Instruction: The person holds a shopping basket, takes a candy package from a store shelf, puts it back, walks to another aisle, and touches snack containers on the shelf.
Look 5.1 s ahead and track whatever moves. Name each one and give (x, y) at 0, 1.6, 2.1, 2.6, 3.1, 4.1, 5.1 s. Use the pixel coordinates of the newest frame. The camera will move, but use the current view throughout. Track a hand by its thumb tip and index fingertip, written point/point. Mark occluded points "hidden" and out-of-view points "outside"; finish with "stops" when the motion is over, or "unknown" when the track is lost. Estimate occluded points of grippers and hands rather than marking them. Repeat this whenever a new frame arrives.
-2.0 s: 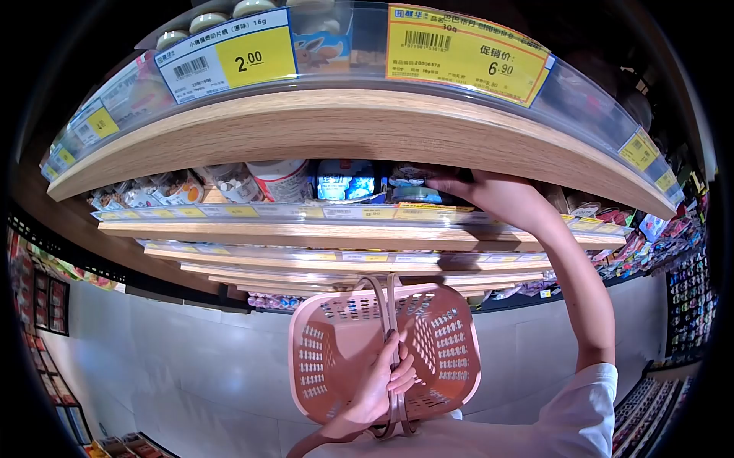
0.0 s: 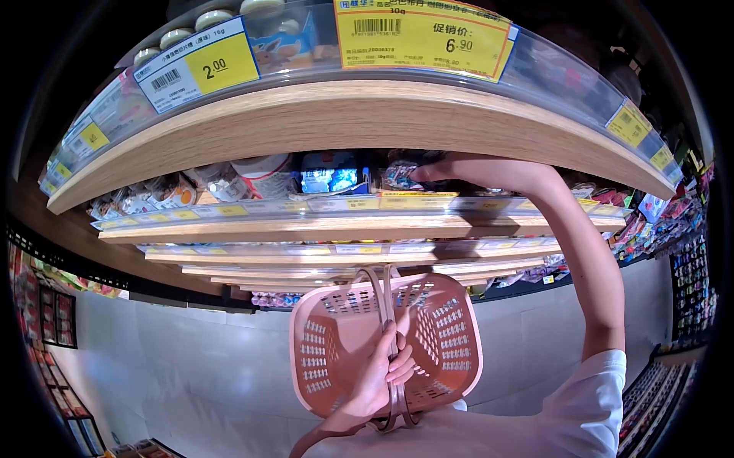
dark blue multicolored candy package: (405, 173) (395, 162) (398, 162) (397, 161) (401, 164) (410, 170) (408, 151)
right hand: (411, 172)/(419, 160) (411, 159)/(411, 135) (409, 155)/(411, 131) (410, 155)/(410, 135) (445, 145)/(447, 124) (415, 185)/(419, 151) (415, 159)/(410, 139)

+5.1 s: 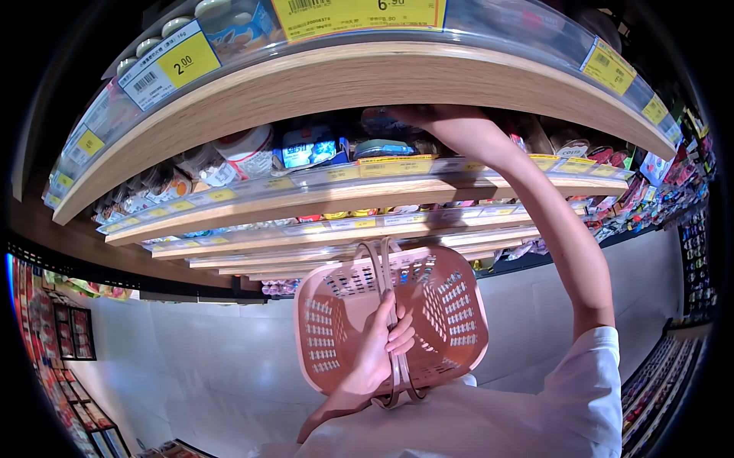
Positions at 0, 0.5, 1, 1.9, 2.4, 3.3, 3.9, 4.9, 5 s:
pink plastic shopping basket: (391, 321) (387, 321) (387, 321) (387, 323) (388, 323) (388, 324) (380, 323) (366, 328) (365, 328)
dark blue multicolored candy package: (384, 119) (375, 126) (377, 124) (375, 126) (388, 142) (385, 135) stops
right hand: (389, 124)/(386, 107) (380, 122)/(385, 94) (387, 111)/(390, 90) (403, 126)/(403, 102) (399, 132)/(392, 117) unknown

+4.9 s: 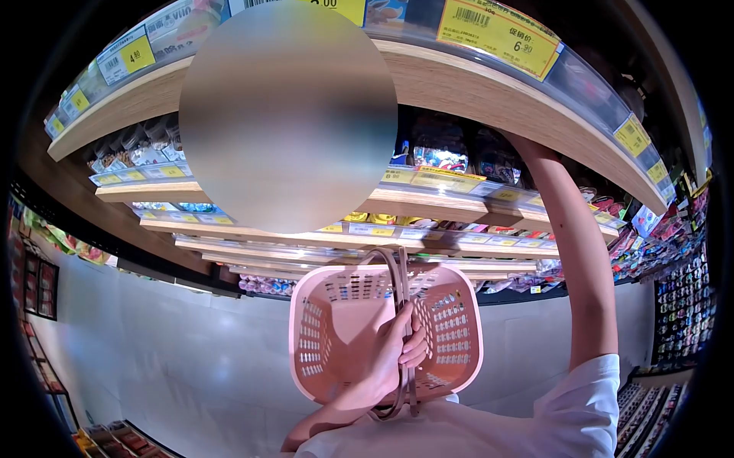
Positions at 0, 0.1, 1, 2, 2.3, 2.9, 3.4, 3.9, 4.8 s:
pink plastic shopping basket: (385, 333) (384, 334) (383, 335) (381, 338) (374, 337) (376, 337) (370, 341) stops
right hand: (487, 103)/(502, 82) (483, 102)/(498, 81) (471, 101)/(484, 75) (378, 88)/(401, 49) (360, 127)/(375, 89) (381, 144)/(388, 110) (375, 151)/(383, 111) (374, 144)/(382, 119) (377, 105)/(395, 73)

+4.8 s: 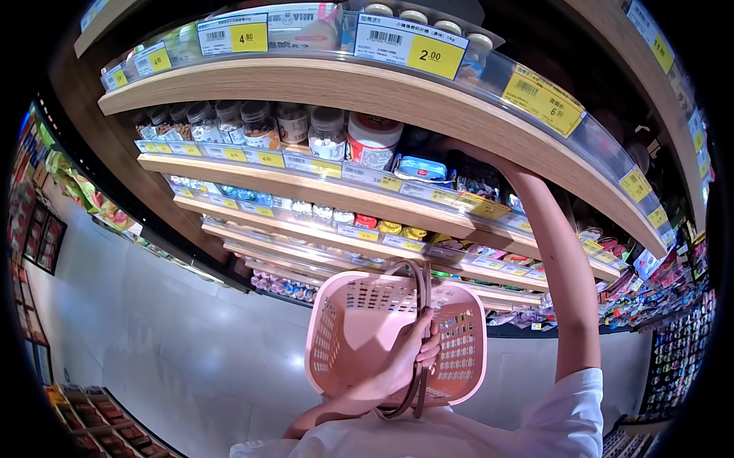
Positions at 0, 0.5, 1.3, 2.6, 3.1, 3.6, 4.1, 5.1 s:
right hand: (434, 135)/(449, 110) (424, 152)/(434, 123) (430, 131)/(422, 123) (428, 155)/(425, 145) (433, 175)/(440, 164) (447, 158)/(445, 145) (443, 150)/(441, 145) (451, 267)/(449, 239)

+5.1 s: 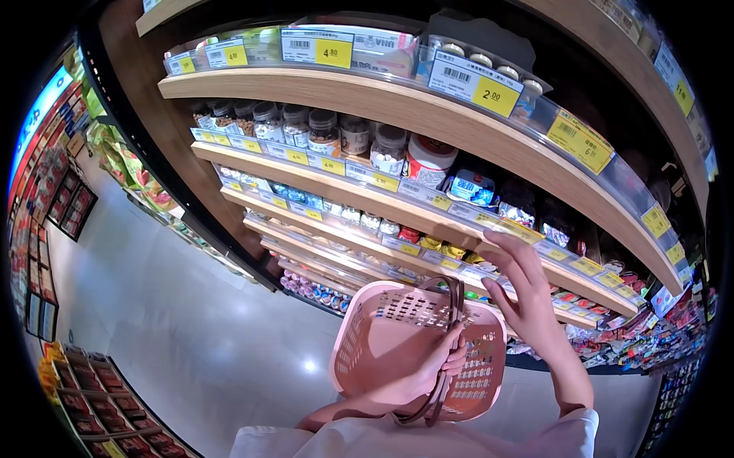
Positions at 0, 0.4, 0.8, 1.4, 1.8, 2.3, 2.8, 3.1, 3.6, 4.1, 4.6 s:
pink plastic shopping basket: (417, 353) (410, 358) (381, 372) (321, 381) (278, 354) (263, 342) (254, 328) (247, 323) (252, 328) (255, 351) (270, 376)
left hand: (461, 326)/(462, 344) (459, 334)/(456, 356) (427, 350)/(428, 371) (346, 357)/(358, 379) (306, 340)/(306, 362) (292, 341)/(285, 360) (276, 319)/(272, 338) (268, 313)/(265, 331) (276, 322)/(272, 341) (290, 361)/(284, 376) (252, 383)/(258, 386)
right hand: (489, 281)/(490, 256) (468, 280)/(469, 258) (362, 159)/(358, 131) (348, 113)/(345, 93) (354, 128)/(356, 101) (352, 134)/(367, 122) (385, 134)/(400, 124) (308, 179)/(309, 158) (298, 365)/(285, 354) (281, 376)/(282, 356) (299, 407)/(288, 404)

